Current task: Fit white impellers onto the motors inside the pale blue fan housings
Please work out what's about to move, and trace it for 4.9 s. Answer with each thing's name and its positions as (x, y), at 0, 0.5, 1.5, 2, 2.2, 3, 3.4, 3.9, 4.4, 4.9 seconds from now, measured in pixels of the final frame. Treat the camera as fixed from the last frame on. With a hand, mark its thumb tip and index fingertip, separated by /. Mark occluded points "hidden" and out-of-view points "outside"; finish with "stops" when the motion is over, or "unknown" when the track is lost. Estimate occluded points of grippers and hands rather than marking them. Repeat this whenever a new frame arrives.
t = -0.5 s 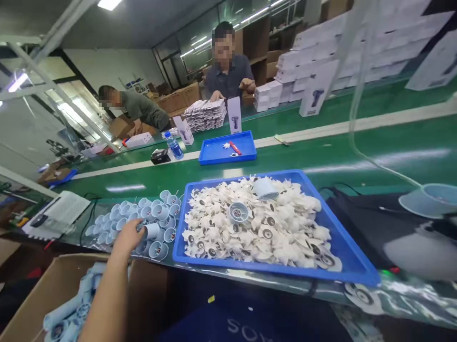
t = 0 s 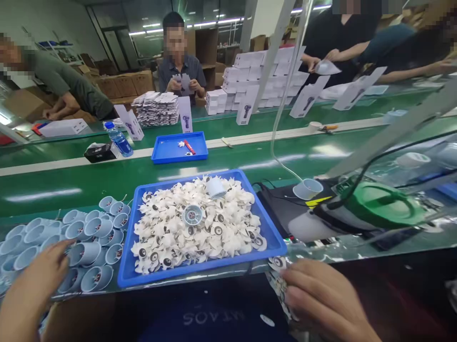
pale blue fan housing: (192, 215) (194, 218) (222, 282) (224, 282) (227, 291) (87, 263) (85, 271) (144, 268) (148, 271) (156, 269)
white dispenser with green lid: (343, 215) (324, 212) (269, 202) (267, 202) (261, 188) (323, 223) stops
white impeller: hidden hidden hidden hidden hidden hidden (174, 223) (166, 251) (170, 249) (165, 267)

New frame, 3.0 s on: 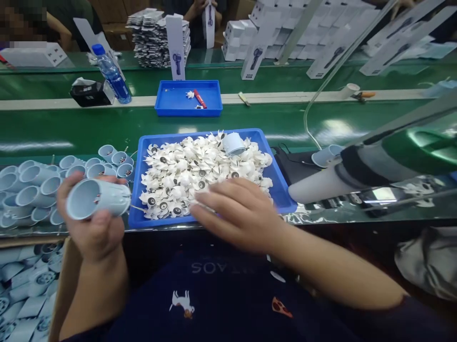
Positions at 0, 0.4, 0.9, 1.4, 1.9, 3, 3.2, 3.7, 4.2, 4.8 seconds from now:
pale blue fan housing: (98, 199) (88, 211) (153, 210) (163, 211) (176, 210) (192, 134) (186, 104) (231, 118) stops
pale blue fan housing: (233, 143) (233, 143) (233, 143) (233, 143) (233, 143) (233, 143) (233, 143) (233, 141) (233, 188) (236, 220)
white dispenser with green lid: (357, 169) (357, 169) (357, 169) (357, 169) (357, 169) (357, 169) (357, 169) (392, 190) (388, 165) (379, 117)
white impeller: hidden (186, 175) (186, 196) (192, 194) (185, 211) (176, 140) hidden hidden hidden hidden
left hand: (121, 209)/(83, 177) (114, 218)/(92, 193) (176, 221)/(167, 193) (181, 221)/(171, 195) (185, 217)/(182, 194) (187, 148)/(177, 122) (182, 110)/(173, 101) (241, 141)/(233, 134) (241, 199)/(247, 160) (262, 232)/(247, 211)
right hand: (197, 203)/(191, 203) (189, 179)/(185, 180) (191, 197)/(187, 197) (200, 194)/(190, 191) (190, 212)/(182, 208) (312, 237)/(284, 216) (349, 236)/(349, 224) (356, 201)/(364, 170) unknown

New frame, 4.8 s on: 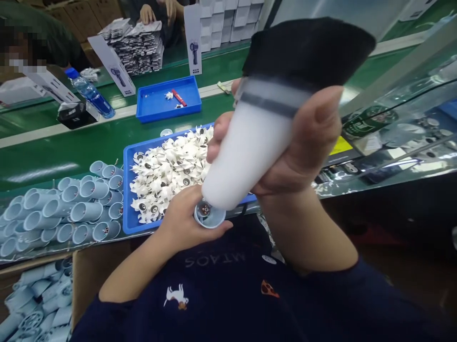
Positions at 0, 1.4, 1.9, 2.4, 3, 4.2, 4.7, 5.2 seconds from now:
pale blue fan housing: (210, 213) (138, 208) (162, 211) (194, 185) (188, 189) (134, 132) (151, 130) (151, 130)
pale blue fan housing: hidden hidden hidden hidden hidden hidden (90, 187) (191, 205)
white dispenser with green lid: (275, 100) hidden (312, 128) (312, 128) (312, 128) (312, 128) (300, 159) hidden
white impeller: hidden hidden hidden (236, 157) (207, 174) hidden hidden hidden
left hand: (230, 221)/(215, 203) (157, 212)/(146, 184) (182, 217)/(166, 197) (205, 199)/(199, 171) (199, 198)/(194, 177) (158, 115)/(152, 110) (101, 180)/(89, 185) (193, 212)/(196, 188)

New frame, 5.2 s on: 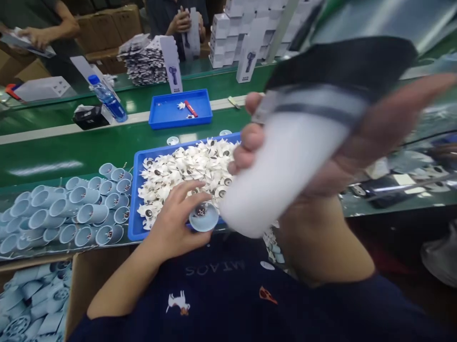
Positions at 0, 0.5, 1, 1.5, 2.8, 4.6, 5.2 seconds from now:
pale blue fan housing: (204, 217) (217, 232) (206, 225) (177, 214) (200, 216) (179, 139) (179, 139)
pale blue fan housing: hidden hidden hidden hidden hidden (174, 223) (220, 234)
white dispenser with green lid: hidden hidden (377, 138) (361, 181) (361, 181) (399, 176) (316, 158)
left hand: (205, 224)/(211, 200) (236, 239)/(221, 223) (210, 240)/(211, 195) (188, 225)/(181, 194) (207, 225)/(209, 200) (192, 235)/(184, 200) (236, 238)/(229, 223)

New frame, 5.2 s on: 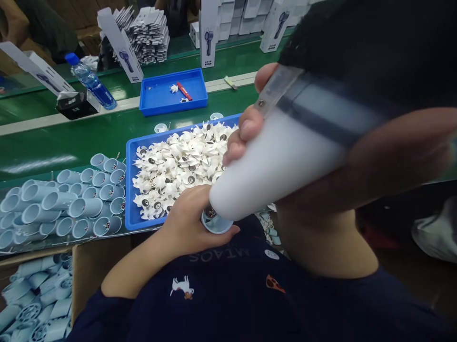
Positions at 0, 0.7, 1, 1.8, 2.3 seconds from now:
pale blue fan housing: (216, 219) (138, 202) (157, 200) (152, 209) (161, 201)
white dispenser with green lid: (328, 119) (385, 169) (360, 151) stops
white impeller: hidden hidden hidden (217, 168) (217, 181)
left hand: (233, 222)/(226, 207) (158, 207)/(147, 182) (173, 207)/(163, 182) (170, 215)/(160, 191) (173, 214)/(160, 184)

